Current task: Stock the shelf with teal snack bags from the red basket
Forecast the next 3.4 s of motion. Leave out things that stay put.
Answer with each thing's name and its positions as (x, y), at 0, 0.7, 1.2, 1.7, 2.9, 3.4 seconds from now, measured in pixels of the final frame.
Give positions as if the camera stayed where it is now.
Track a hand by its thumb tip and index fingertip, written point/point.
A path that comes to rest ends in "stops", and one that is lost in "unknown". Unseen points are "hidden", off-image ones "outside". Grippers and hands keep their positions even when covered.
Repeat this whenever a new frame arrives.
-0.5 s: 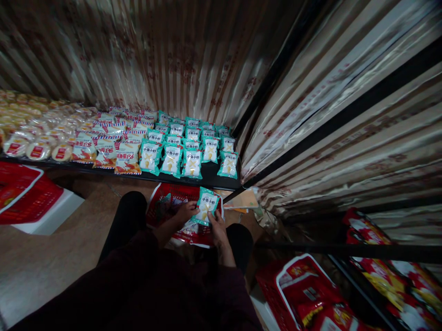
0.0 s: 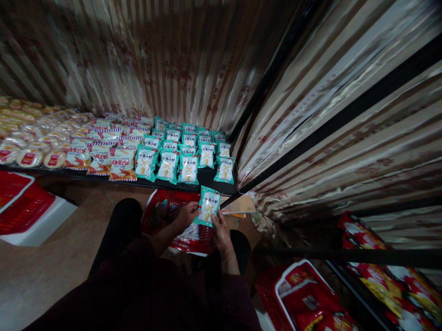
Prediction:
teal snack bag: (208, 206) (215, 182) (214, 168) (211, 163) stops
right hand: (212, 215)/(213, 207) (219, 191)/(221, 184) (219, 177)/(222, 173) (216, 173)/(218, 168) (213, 173)/(218, 165) (213, 175)/(218, 166)

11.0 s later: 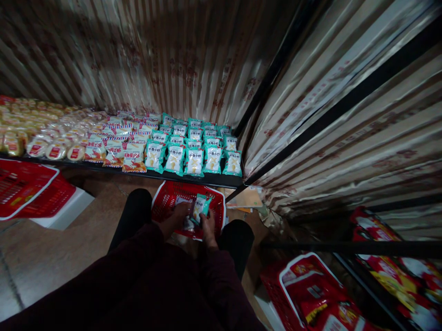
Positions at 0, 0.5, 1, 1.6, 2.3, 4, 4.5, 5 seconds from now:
teal snack bag: hidden (201, 208) (204, 205) (213, 197) (219, 172) (217, 165) stops

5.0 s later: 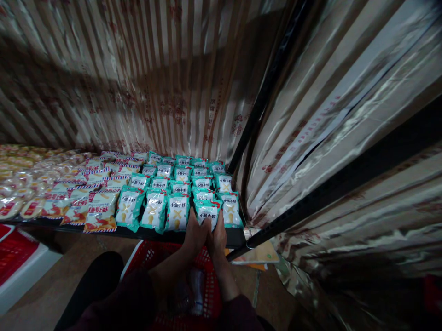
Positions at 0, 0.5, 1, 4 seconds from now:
left hand: (207, 218)/(198, 206) (206, 210)/(199, 202) (207, 207)/(199, 200) unknown
right hand: (210, 220)/(220, 208) (208, 218)/(220, 208) (210, 217)/(224, 207) (202, 215)/(216, 202)

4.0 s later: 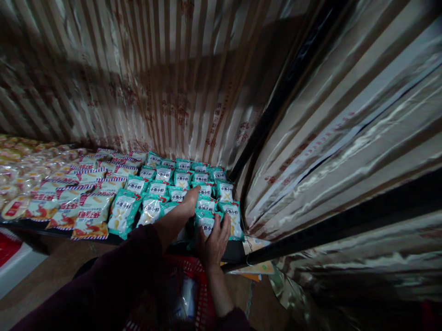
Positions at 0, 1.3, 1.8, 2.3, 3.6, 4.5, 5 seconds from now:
teal snack bag: (207, 228) (204, 231) (204, 230) (206, 229) (205, 228) (200, 236) (200, 231)
teal snack bag: (175, 227) (175, 227) (175, 227) (175, 227) (175, 227) (163, 227) (171, 226)
right hand: (201, 227)/(216, 214) (200, 220)/(210, 207) (203, 218)/(213, 205) (204, 218)/(215, 205) (218, 224)/(224, 210) (178, 254)/(184, 233) (192, 240)/(203, 225)

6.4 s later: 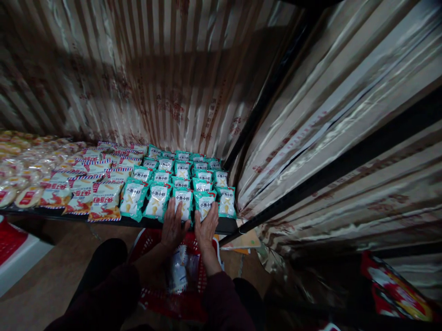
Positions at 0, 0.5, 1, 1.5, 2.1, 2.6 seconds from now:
left hand: (188, 219)/(181, 204) (190, 220)/(181, 203) (186, 218)/(181, 201) (172, 200)/(176, 189) (174, 180)/(176, 183) (175, 175)/(177, 175)
right hand: (198, 212)/(214, 202) (196, 215)/(215, 206) (193, 211)/(200, 196) (182, 218)/(186, 205) (178, 218)/(179, 204) (178, 215)/(179, 202)

